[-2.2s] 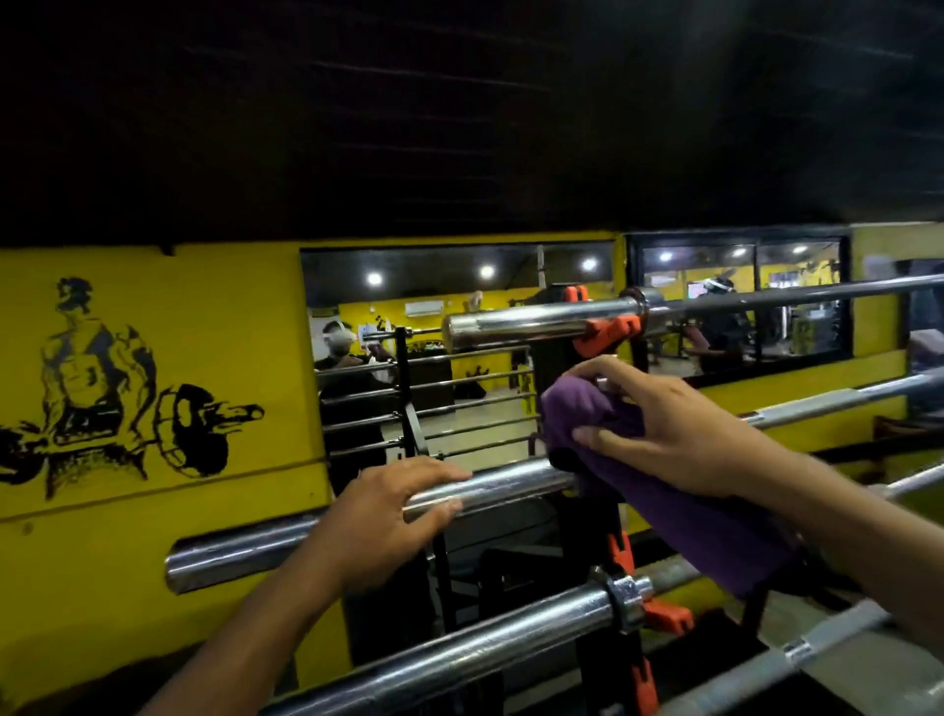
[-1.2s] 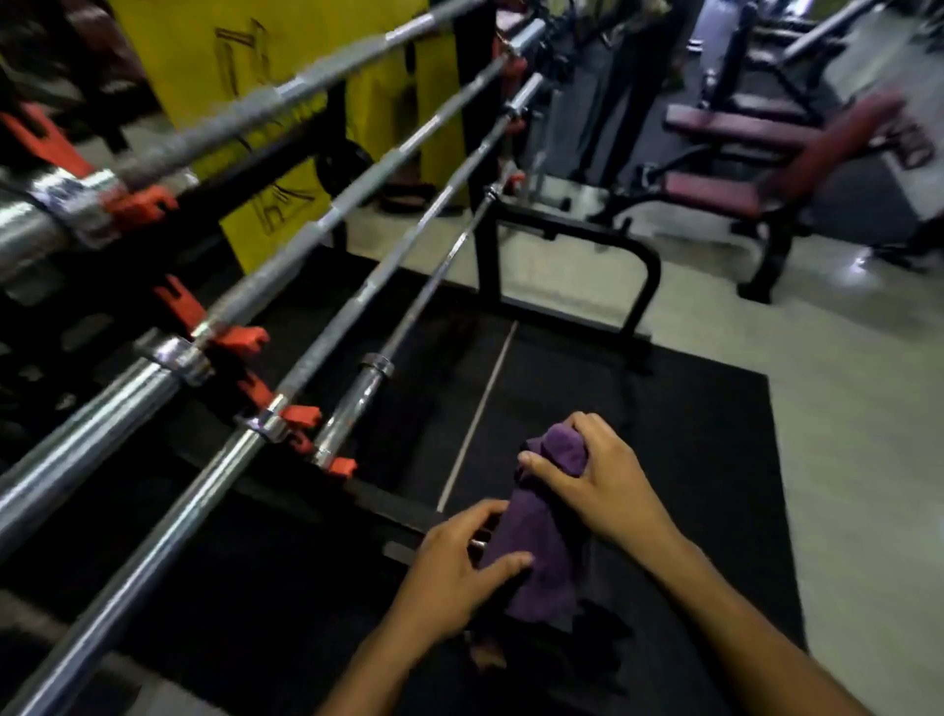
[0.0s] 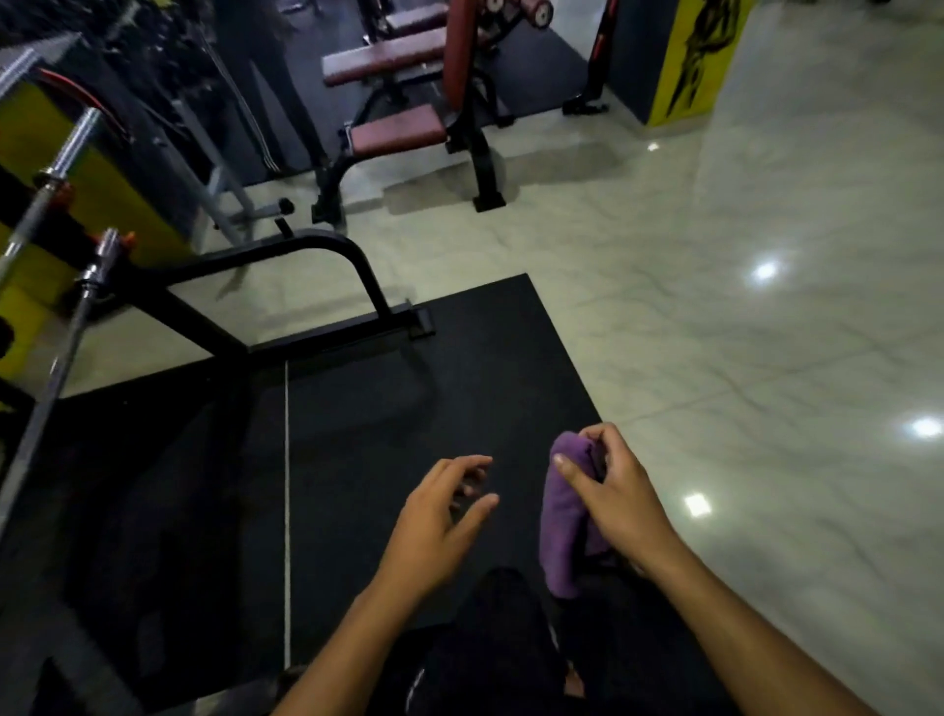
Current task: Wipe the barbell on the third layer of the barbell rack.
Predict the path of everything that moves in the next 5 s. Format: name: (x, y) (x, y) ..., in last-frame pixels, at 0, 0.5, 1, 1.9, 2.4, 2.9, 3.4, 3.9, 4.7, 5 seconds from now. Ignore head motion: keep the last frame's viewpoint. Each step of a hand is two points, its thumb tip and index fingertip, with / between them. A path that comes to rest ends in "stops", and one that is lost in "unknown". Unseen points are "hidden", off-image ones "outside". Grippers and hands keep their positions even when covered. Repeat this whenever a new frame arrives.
purple cleaning cloth: (569, 514) (427, 322) (329, 241) (95, 131) outside outside outside outside outside outside
left hand: (500, 496)/(499, 457) (396, 332)/(401, 304) (337, 246)/(322, 240) (67, 127)/(58, 115) outside outside outside outside outside outside
right hand: (555, 451)/(575, 439) (442, 308)/(432, 286) (325, 219)/(337, 232) (97, 127)/(94, 121) outside outside outside outside outside outside

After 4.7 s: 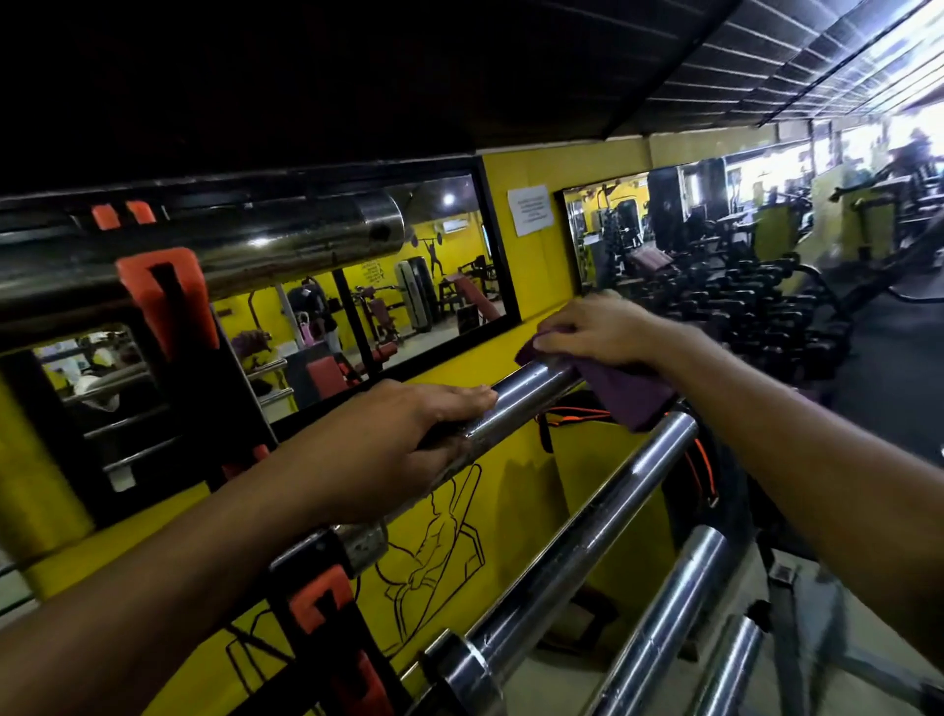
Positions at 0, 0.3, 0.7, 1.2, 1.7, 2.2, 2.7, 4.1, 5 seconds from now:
purple cleaning cloth: (612, 376) (625, 362) (594, 379) (551, 414) (538, 407) (537, 423) (529, 420) (453, 494) (545, 604)
left hand: (472, 435)/(508, 379) (473, 434)/(506, 379) (470, 411)/(499, 355) (336, 527)/(393, 441) (333, 534)/(391, 440) (329, 542)/(386, 443) (269, 582)/(339, 478) (279, 572)/(342, 461) (284, 583)/(341, 453)
right hand: (533, 337)/(545, 350) (587, 306)/(587, 313) (600, 331)/(587, 328) (497, 349)/(507, 363) (527, 356)/(530, 360) (511, 376)/(512, 369) (484, 341)/(489, 371) (393, 405)/(395, 422) (557, 460)/(519, 479)

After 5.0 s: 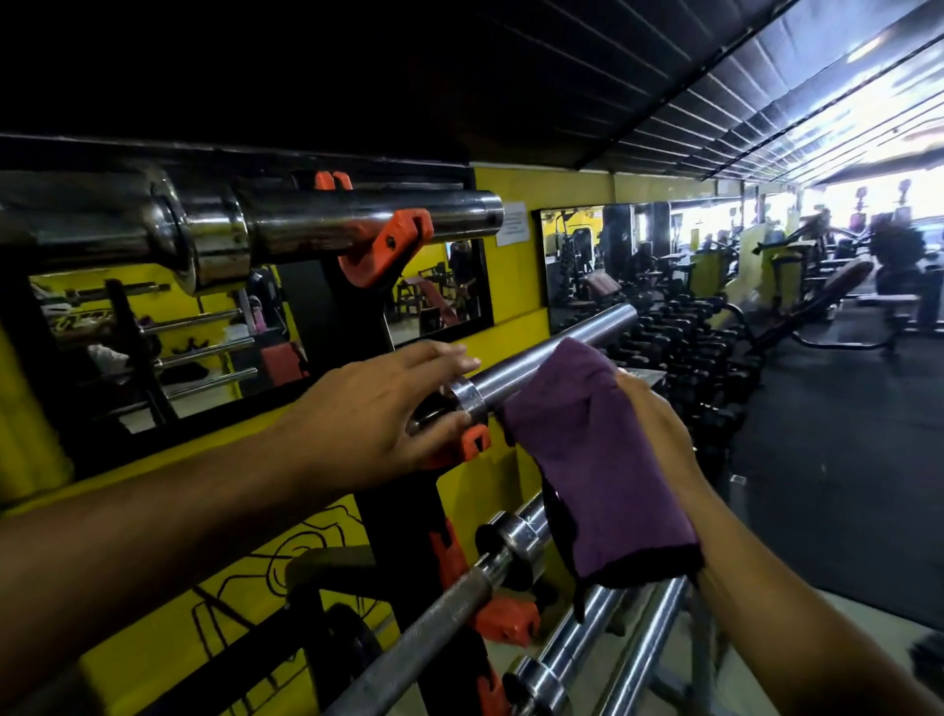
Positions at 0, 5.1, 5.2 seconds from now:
left hand: (474, 416)/(489, 353) (496, 384)/(507, 374) (496, 387)/(508, 374)

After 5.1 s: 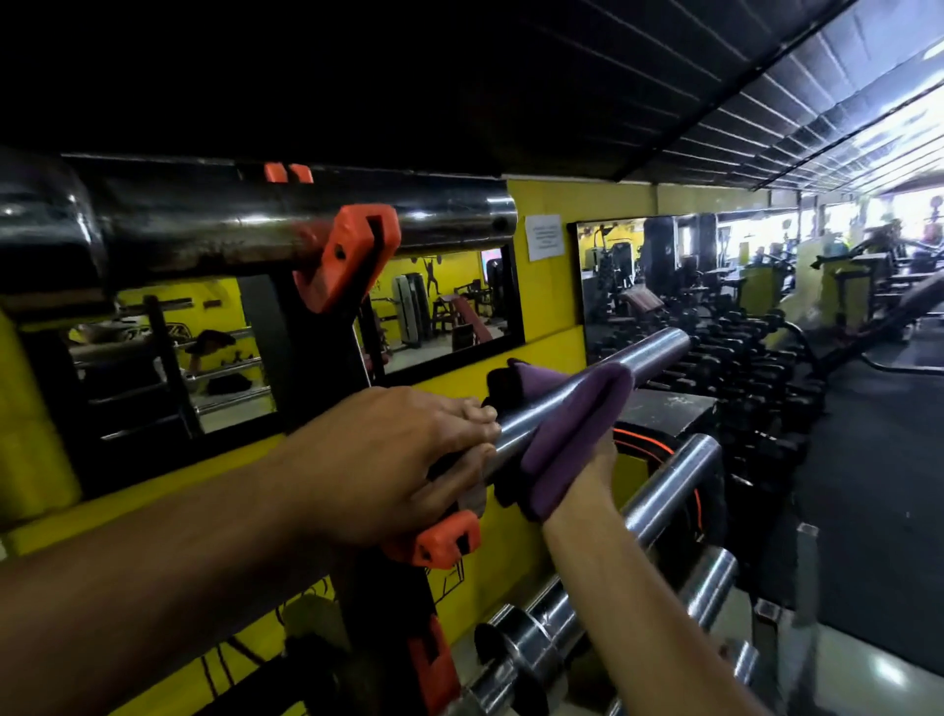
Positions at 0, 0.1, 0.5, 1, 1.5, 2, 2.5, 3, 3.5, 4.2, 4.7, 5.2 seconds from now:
purple cleaning cloth: hidden hidden (571, 444) (522, 435) (542, 420) (530, 439) (519, 574) (506, 415) (462, 454) (503, 581) (490, 578) (522, 575)
left hand: (493, 452)/(516, 428) (493, 456)/(517, 428) (492, 452)/(511, 416) (327, 586)/(395, 491) (315, 594)/(388, 491) (307, 593)/(377, 489) (304, 587)/(375, 490) (292, 597)/(381, 508) (248, 610)/(319, 521) (248, 606)/(316, 510) stops

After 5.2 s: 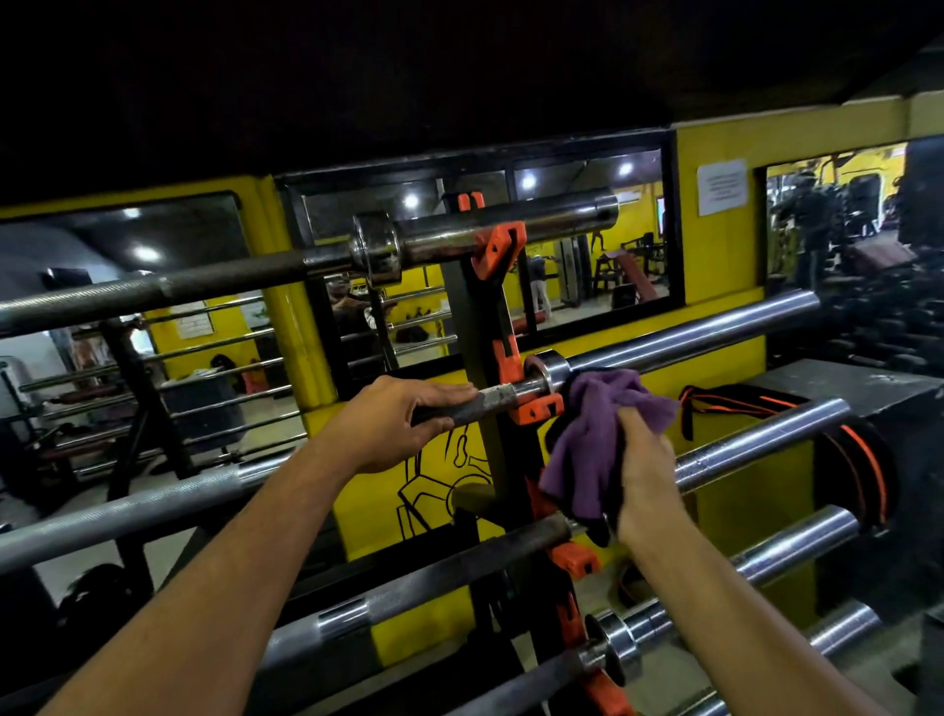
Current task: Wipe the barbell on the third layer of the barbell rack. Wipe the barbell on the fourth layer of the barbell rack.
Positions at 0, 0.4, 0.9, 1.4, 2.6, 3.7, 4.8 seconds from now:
purple cleaning cloth: (593, 440) (605, 539) (579, 675) outside (366, 462) (331, 480) (464, 429)
left hand: (450, 421)/(477, 382) (449, 419)/(476, 379) (558, 647)/(525, 566) (448, 688)/(454, 605) (180, 510)/(219, 475) (188, 499)/(226, 462) (190, 497)/(228, 469)
right hand: (608, 408)/(593, 413) (605, 490)/(591, 487) (572, 629)/(569, 598) outside/(525, 631) (299, 421)/(349, 406) (274, 438)/(318, 433) (431, 377)/(461, 388)

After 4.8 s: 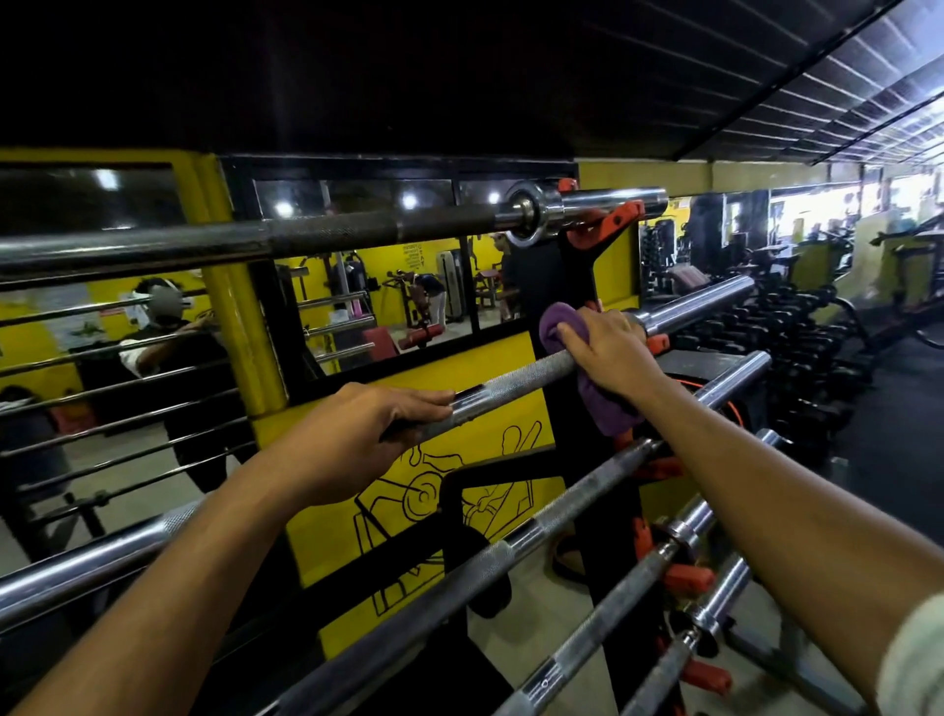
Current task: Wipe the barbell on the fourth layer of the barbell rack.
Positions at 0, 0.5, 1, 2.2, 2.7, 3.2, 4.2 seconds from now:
purple cleaning cloth: (590, 369) (594, 399) (560, 377) hidden (572, 391) (505, 402) (506, 500)
left hand: (424, 427)/(461, 397) (421, 427)/(460, 397) (421, 429)/(459, 398) (422, 426)/(456, 394) (424, 426)/(447, 392) (376, 436)/(352, 414) (379, 443)/(345, 406)
right hand: (563, 326)/(576, 338) (633, 353)/(618, 351) (597, 383)/(512, 416) unknown

